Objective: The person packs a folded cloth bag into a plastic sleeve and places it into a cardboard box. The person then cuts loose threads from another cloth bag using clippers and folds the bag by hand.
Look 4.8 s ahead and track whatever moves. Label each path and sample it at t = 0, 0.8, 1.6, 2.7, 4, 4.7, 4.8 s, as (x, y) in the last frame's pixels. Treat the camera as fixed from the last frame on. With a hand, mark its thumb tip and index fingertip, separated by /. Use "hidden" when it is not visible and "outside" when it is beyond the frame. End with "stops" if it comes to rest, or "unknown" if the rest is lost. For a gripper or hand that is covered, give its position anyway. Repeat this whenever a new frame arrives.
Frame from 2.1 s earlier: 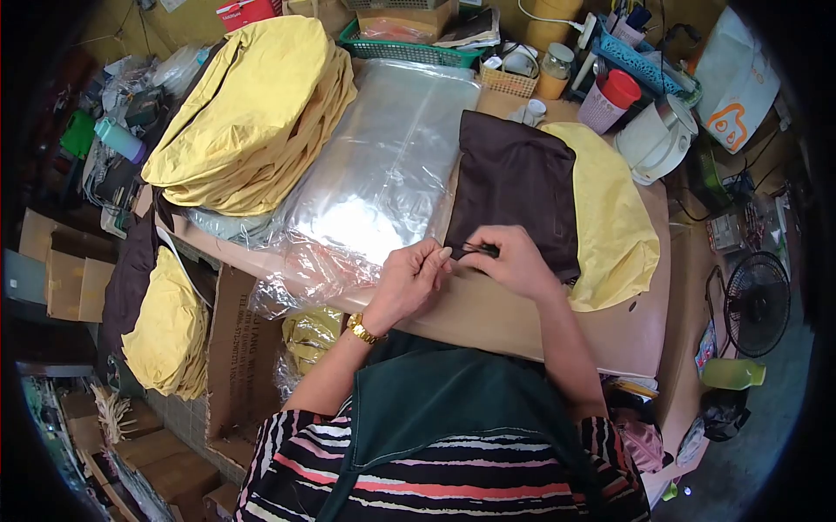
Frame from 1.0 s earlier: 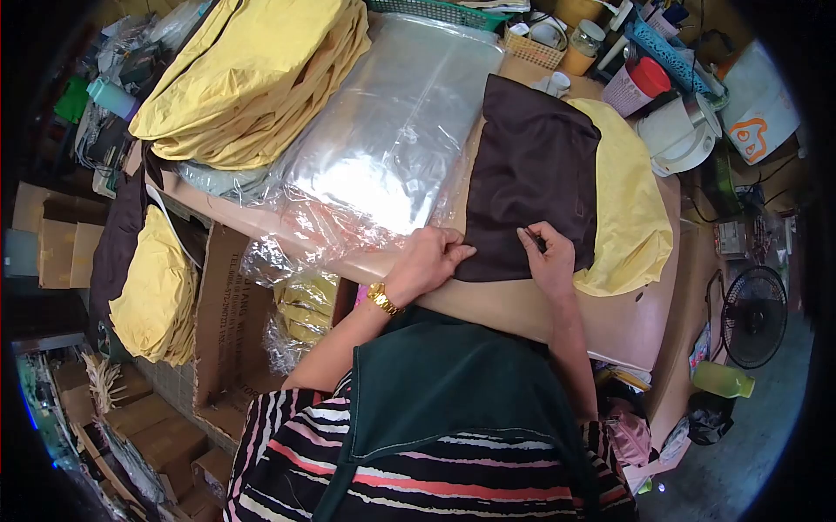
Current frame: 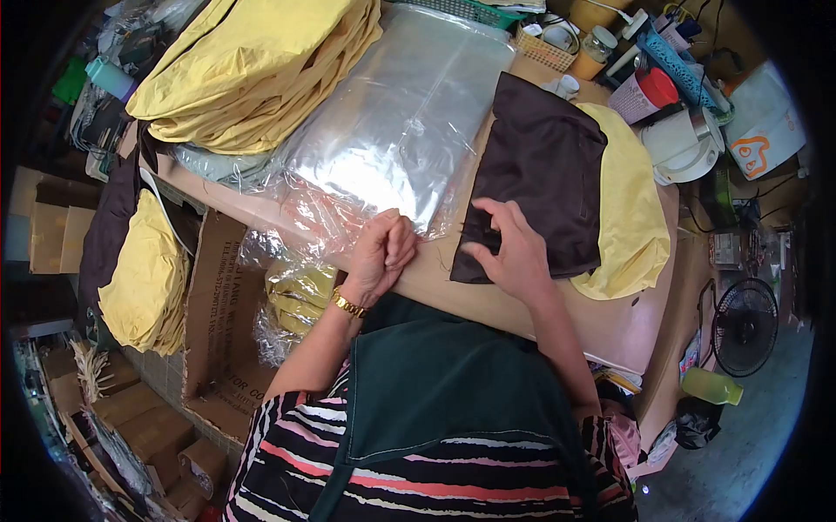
yellow cloth bag with brown lining: (564, 185) (573, 187) (575, 186) (579, 186) (587, 182) stops
black thread clippers: (495, 231) (508, 249) (496, 252) (549, 187) (511, 221) (504, 240) (539, 238)
left hand: (398, 218)/(403, 237) (463, 224)/(471, 229) (459, 226)/(470, 239) (471, 253)/(458, 250) (457, 201)/(473, 219) (459, 206)/(472, 221) (464, 206)/(477, 214)
right hand: (473, 245)/(485, 225) (488, 249)/(496, 239) (499, 259)/(511, 250) (533, 181)/(539, 176) (512, 236)/(528, 208) (505, 246)/(524, 241) (517, 231)/(533, 217)

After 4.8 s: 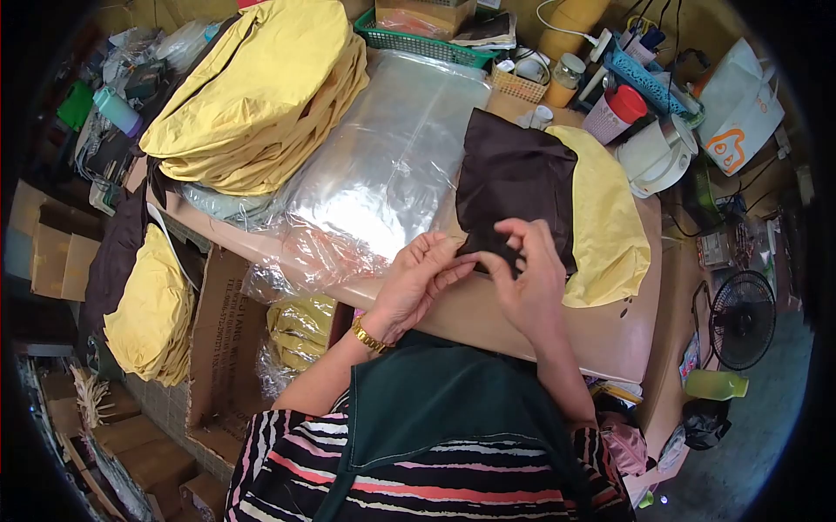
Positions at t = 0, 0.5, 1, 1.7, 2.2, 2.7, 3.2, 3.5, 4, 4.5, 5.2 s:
black thread clippers: (509, 257) (487, 254) (477, 254) (519, 227) (510, 243) (482, 253) (487, 251) (489, 255) (519, 232) (519, 228) (485, 241)
left hand: (442, 235)/(455, 242) (445, 238)/(449, 251) (449, 240)/(450, 251) (429, 232)/(431, 246) (459, 240)/(464, 249) (441, 228)/(448, 242) (444, 231)/(449, 245) (443, 232)/(449, 246) (470, 256)/(467, 232) (454, 226)/(462, 233) (457, 233)/(466, 245)
right hand: (489, 253)/(502, 238) (488, 263)/(497, 235) (482, 265)/(496, 261) (489, 236)/(500, 233) (481, 251)/(496, 242) (489, 260)/(499, 249) (494, 262)/(511, 245) (485, 259)/(505, 236) (492, 229)/(507, 233) (503, 229)/(515, 219) (494, 254)/(495, 239)

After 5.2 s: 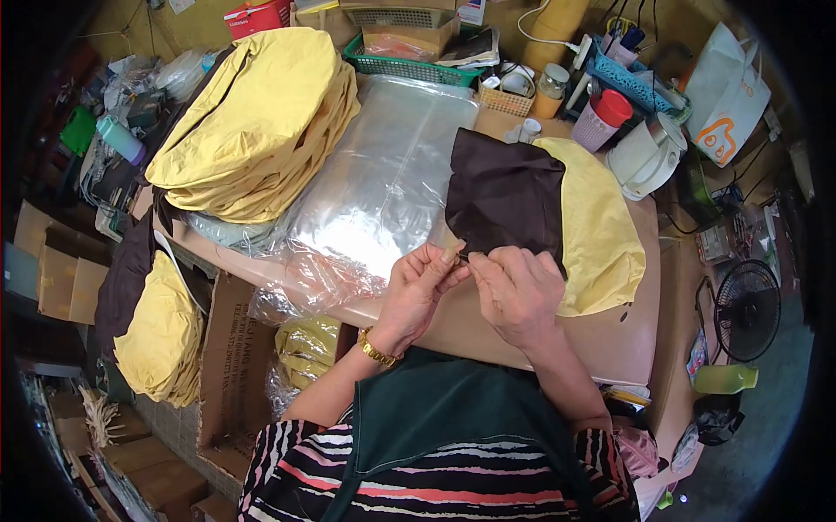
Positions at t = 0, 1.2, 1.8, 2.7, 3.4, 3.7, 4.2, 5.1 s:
yellow cloth bag with brown lining: (543, 219) (543, 229) (549, 251) (534, 267) (431, 38) (404, 180) (436, 228) (438, 221)
black thread clippers: (470, 257) (516, 122) (566, 161) (562, 170) (568, 182) (570, 185) stops
left hand: (445, 251)/(454, 262) (484, 123)/(479, 117) (529, 182)/(520, 168) (484, 161)/(456, 116) (198, 267)/(198, 203) (447, 315)/(451, 271) (450, 349)/(465, 333) (326, 140)/(368, 136)
right hand: (480, 269)/(479, 254) (500, 139)/(498, 141) (531, 179)/(534, 169) (525, 176)/(535, 179) outside (562, 148)/(559, 155) (534, 259)/(552, 224) (506, 264)/(526, 218)

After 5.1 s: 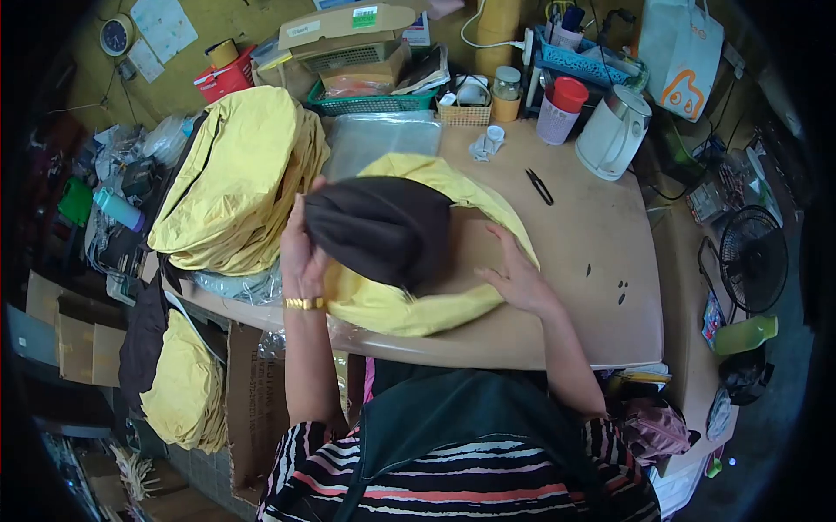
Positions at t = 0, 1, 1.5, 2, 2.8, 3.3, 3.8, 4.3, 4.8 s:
yellow cloth bag with brown lining: (405, 245) (386, 227) (413, 258) (428, 261) (472, 190) (468, 209) (467, 258) (467, 166) (489, 230)
left hand: (292, 193)/(328, 182) (254, 228)/(280, 211) (419, 279)/(417, 274) (426, 294)/(423, 287) (486, 316)/(494, 305) (428, 225)/(402, 208) (397, 270)/(389, 222) (369, 239)/(396, 202) (409, 314)/(430, 272)
right hand: (482, 273)/(493, 224) (521, 139)/(509, 137) (496, 297)/(499, 283) (525, 320)/(524, 302) (490, 226)/(482, 209) (472, 208)/(459, 180) (541, 304)/(541, 283) (531, 215)/(534, 186) (522, 322)/(543, 296)

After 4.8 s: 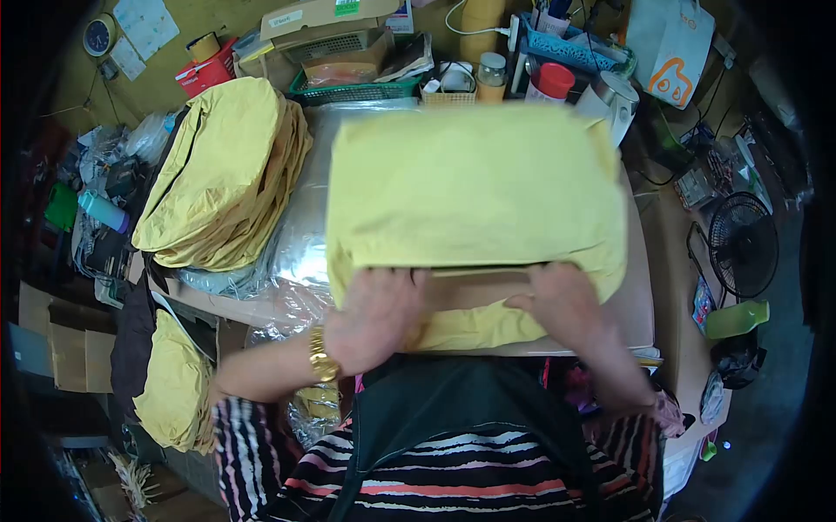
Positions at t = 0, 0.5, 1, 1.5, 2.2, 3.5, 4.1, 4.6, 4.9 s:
yellow cloth bag with brown lining: (477, 215) (468, 231) (465, 235) (466, 235) (459, 237) (439, 239) (453, 233) (457, 238) (461, 235)
black thread clippers: (526, 165) (526, 165) (526, 165) (526, 165) (526, 165) (557, 144) (566, 176) (471, 280) (491, 255)
left hand: (398, 302)/(418, 259) (470, 268)/(466, 243) (460, 245)/(461, 225) (468, 263)/(462, 246) (479, 280)/(479, 270) (329, 185)/(331, 201) (393, 285)/(370, 313) (407, 315)/(429, 298) (387, 302)/(412, 299)
right hand: (513, 307)/(534, 281) (450, 319)/(457, 281) (453, 321)/(457, 278) (453, 324)/(457, 279) (495, 325)/(477, 303) (536, 152)/(542, 160) (540, 178)/(533, 190) (456, 289)/(454, 277) (473, 264)/(470, 261)

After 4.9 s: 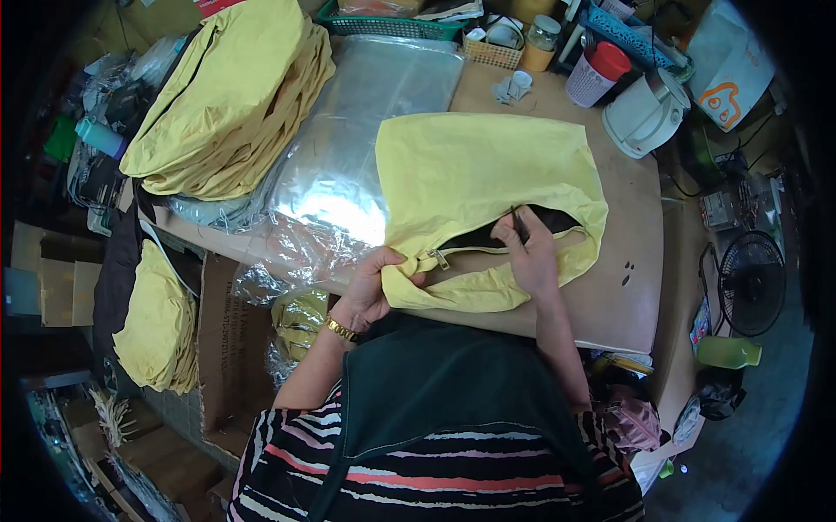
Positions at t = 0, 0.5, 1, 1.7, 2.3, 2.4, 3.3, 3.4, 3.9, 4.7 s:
yellow cloth bag with brown lining: (491, 196) (500, 200) (518, 202) (518, 200) (503, 196) stops
black thread clippers: (519, 224) (499, 241) (510, 240) (532, 229) (519, 221) (536, 228) (519, 221) (520, 235) (509, 255) (469, 279)
left hand: (395, 256)/(423, 256) (378, 232)/(364, 210) (443, 249)/(448, 229) (465, 244)/(477, 226) (482, 257)/(481, 254) (477, 249)/(473, 251) (468, 242)/(463, 251) (464, 242)/(460, 252) (474, 253)/(468, 261) (432, 286)/(429, 287)
right hand: (498, 230)/(496, 226) (491, 245)/(491, 236) (515, 245)/(500, 229) (527, 228)/(522, 218) (513, 224)/(510, 212) (519, 233)/(519, 219) (505, 231)/(514, 214) (508, 247)/(518, 227) (506, 266)/(516, 254) (458, 282)/(465, 262)

